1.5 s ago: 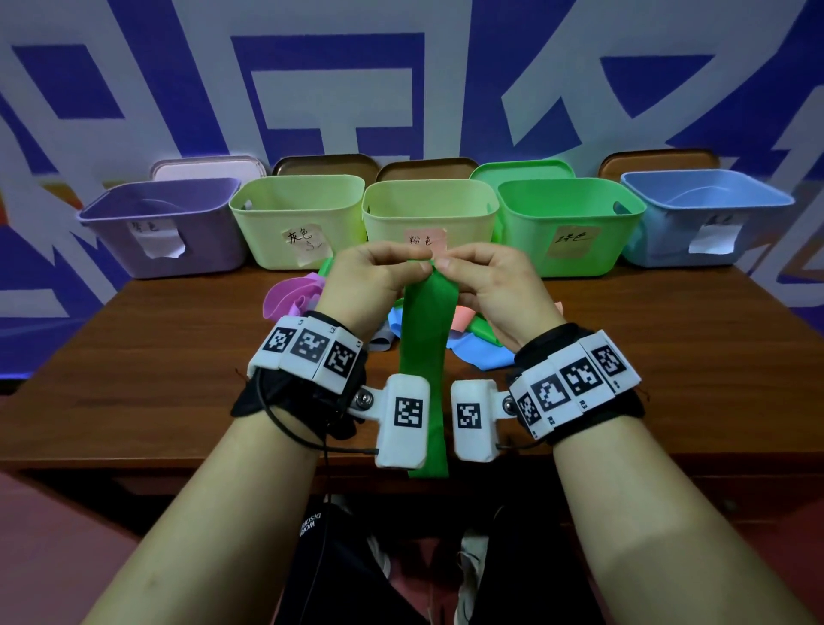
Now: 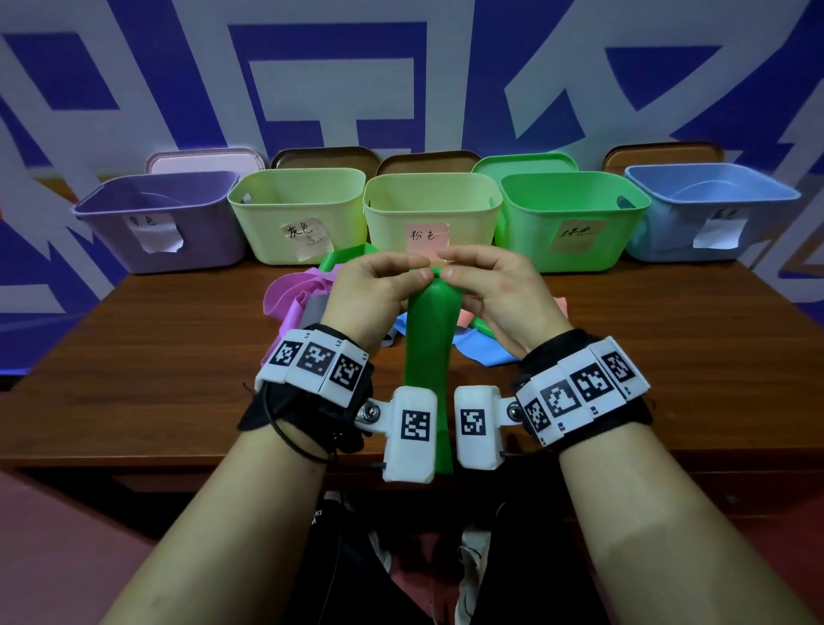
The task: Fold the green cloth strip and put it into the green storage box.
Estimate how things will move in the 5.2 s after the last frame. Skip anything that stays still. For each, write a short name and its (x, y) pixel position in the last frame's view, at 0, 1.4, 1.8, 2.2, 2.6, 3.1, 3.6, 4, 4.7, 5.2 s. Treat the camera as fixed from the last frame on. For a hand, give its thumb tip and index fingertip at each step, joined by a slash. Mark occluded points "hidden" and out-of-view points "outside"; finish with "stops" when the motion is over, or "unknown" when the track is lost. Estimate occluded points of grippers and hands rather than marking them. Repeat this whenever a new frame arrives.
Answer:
green cloth strip: (429, 354) (427, 344) (427, 327) (433, 332) (426, 322) (426, 322) (426, 320) (424, 320) (430, 314) (431, 308)
left hand: (425, 277)/(426, 271) (424, 272)/(424, 260) (421, 271)/(422, 259) (426, 272)/(424, 258) (425, 276)/(423, 262) (423, 268)/(425, 279) (422, 275)/(424, 277) (420, 277)/(425, 277) (428, 276)/(431, 287) (424, 283)/(426, 279)

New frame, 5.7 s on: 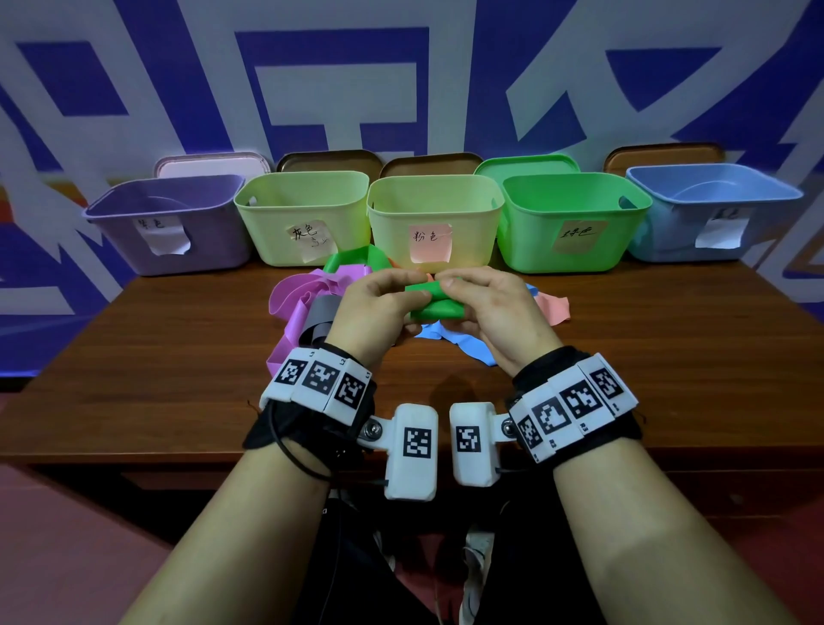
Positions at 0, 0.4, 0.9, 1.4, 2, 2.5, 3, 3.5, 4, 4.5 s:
green cloth strip: (435, 302) (434, 295) (435, 276) (448, 257) (484, 238) (436, 247) (386, 211) (436, 129) (527, 108) (533, 154)
left hand: (425, 293)/(427, 286) (426, 291)/(424, 280) (425, 279)/(423, 269) (441, 265)/(440, 252) (466, 247)/(465, 231) (433, 258)/(426, 235) (385, 227)/(381, 216) (430, 149)/(429, 142) (522, 133)/(520, 128) (513, 155)/(513, 152)
right hand: (443, 280)/(433, 278) (441, 277)/(429, 282) (441, 282)/(431, 281) (456, 258)/(447, 264) (479, 245)/(473, 236) (433, 257)/(426, 247) (393, 222)/(393, 211) (436, 144)/(436, 137) (525, 125)/(533, 113) (536, 171)/(530, 157)

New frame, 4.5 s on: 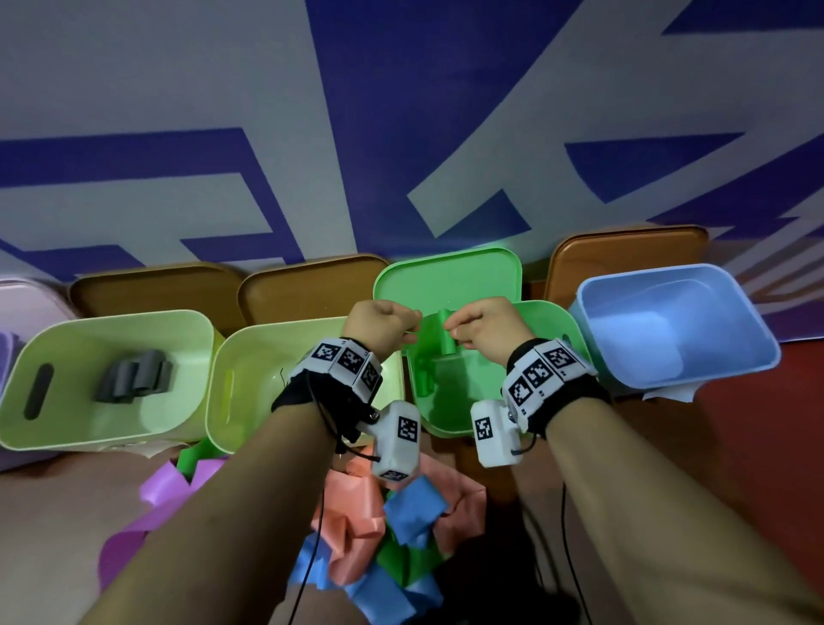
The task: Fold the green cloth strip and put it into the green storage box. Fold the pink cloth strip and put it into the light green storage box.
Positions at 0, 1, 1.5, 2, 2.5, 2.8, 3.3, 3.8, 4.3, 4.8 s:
green cloth strip: (445, 332) (443, 372) (438, 372) (438, 371) (437, 371) (434, 373) (434, 373) hidden hidden hidden
left hand: (419, 314)/(418, 323) (395, 299)/(398, 313) (398, 299)/(401, 312) (399, 296)/(402, 309) (396, 296)/(399, 309) (397, 295)/(402, 307) (383, 298)/(386, 311) (262, 386)/(263, 398) (219, 490)/(215, 503) (317, 514)/(319, 500)
right hand: (452, 335)/(442, 329) (443, 364)/(439, 365) (433, 364)/(437, 360) (436, 361)/(442, 362) (435, 361)/(441, 358) (440, 357)/(443, 354) (436, 326)/(437, 333) (306, 385)/(295, 385) (257, 488)/(242, 490) (332, 516)/(321, 518)

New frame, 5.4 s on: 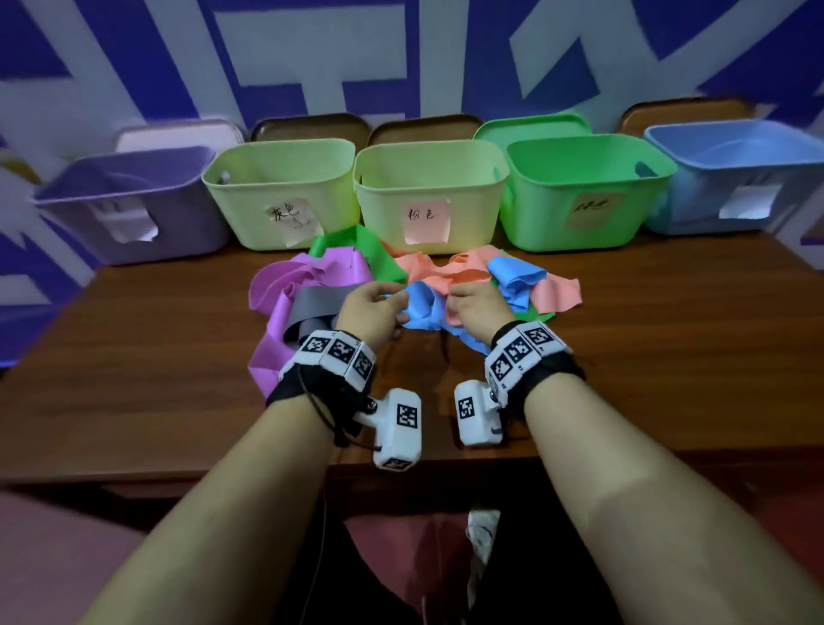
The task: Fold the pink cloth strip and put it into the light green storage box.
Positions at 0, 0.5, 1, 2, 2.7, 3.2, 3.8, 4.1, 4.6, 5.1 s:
pink cloth strip: (457, 274) (429, 266) (433, 221) (462, 368) (463, 352) (456, 363) (462, 360) (459, 355) (458, 309) (435, 320)
left hand: (402, 293)/(403, 291) (396, 271)/(396, 273) (420, 182)/(419, 202) (448, 327)/(442, 343) (436, 343)/(432, 358) (436, 353)/(438, 365) (463, 343)/(456, 322) (454, 342)/(452, 352) (439, 253)/(449, 262) (426, 83)/(439, 107)
right hand: (443, 303)/(443, 315) (442, 266)/(432, 258) (451, 131)/(434, 104) (480, 302)/(468, 307) (484, 322)/(477, 328) (459, 382)/(450, 355) (472, 326)/(471, 344) (489, 319)/(488, 338) (476, 248)/(477, 250) (460, 89)/(453, 108)

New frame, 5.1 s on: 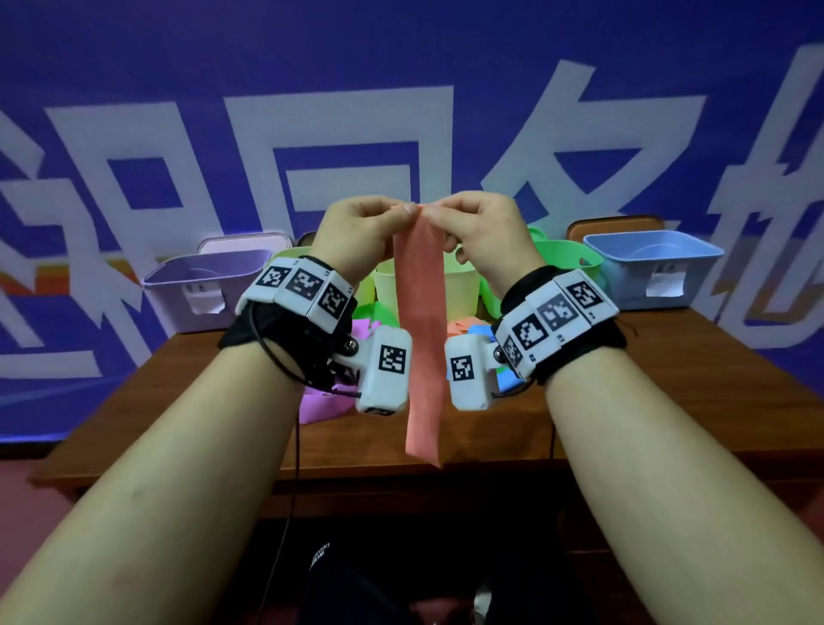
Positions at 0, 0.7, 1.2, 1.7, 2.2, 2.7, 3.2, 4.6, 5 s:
pink cloth strip: (422, 329) (424, 329) (433, 362) (429, 369) (426, 370) (428, 362) (431, 358) stops
left hand: (414, 211)/(418, 219) (419, 232)/(424, 244) (426, 282)/(432, 293) (422, 294)/(426, 304) (419, 291)/(422, 315) (422, 276)/(428, 296) (428, 279)/(432, 282) (430, 273)/(432, 270) (430, 282)/(432, 274)
right hand: (427, 213)/(425, 220) (430, 227)/(425, 242) (435, 287)/(431, 293) (430, 293)/(425, 303) (430, 299)/(423, 302) (435, 280)/(428, 291) (439, 283)/(429, 278) (441, 278)/(436, 268) (437, 276)/(435, 276)

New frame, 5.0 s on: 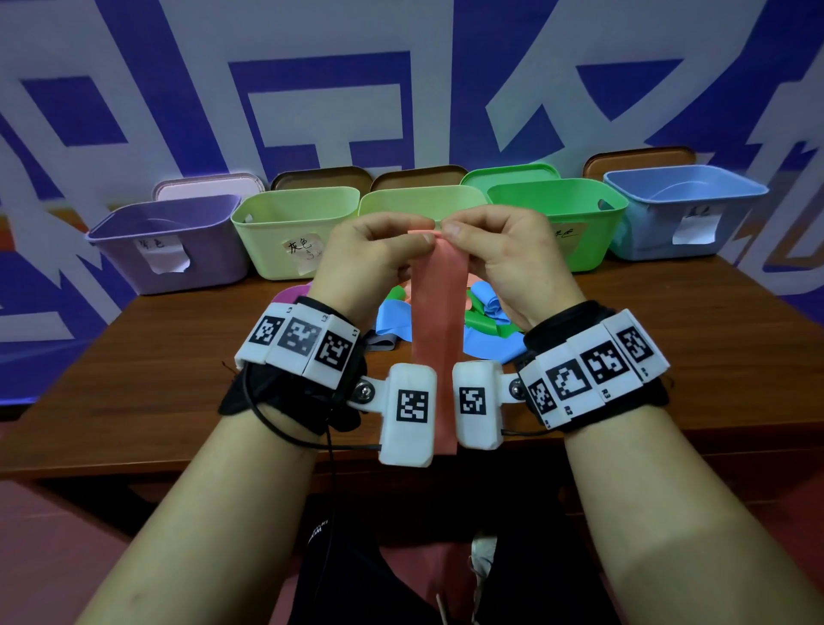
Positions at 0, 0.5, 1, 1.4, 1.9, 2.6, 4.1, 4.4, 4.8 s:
pink cloth strip: (438, 338) (434, 339) (447, 337) (439, 331) (445, 326) (443, 319) (444, 306) (444, 307) (447, 291)
left hand: (431, 240)/(434, 229) (432, 245)/(436, 240) (439, 238)/(442, 239) (435, 248)/(443, 229) (435, 236)/(438, 235) (438, 240)/(445, 226) (443, 257)/(453, 249) (438, 232)/(448, 245) (431, 239)/(438, 232)

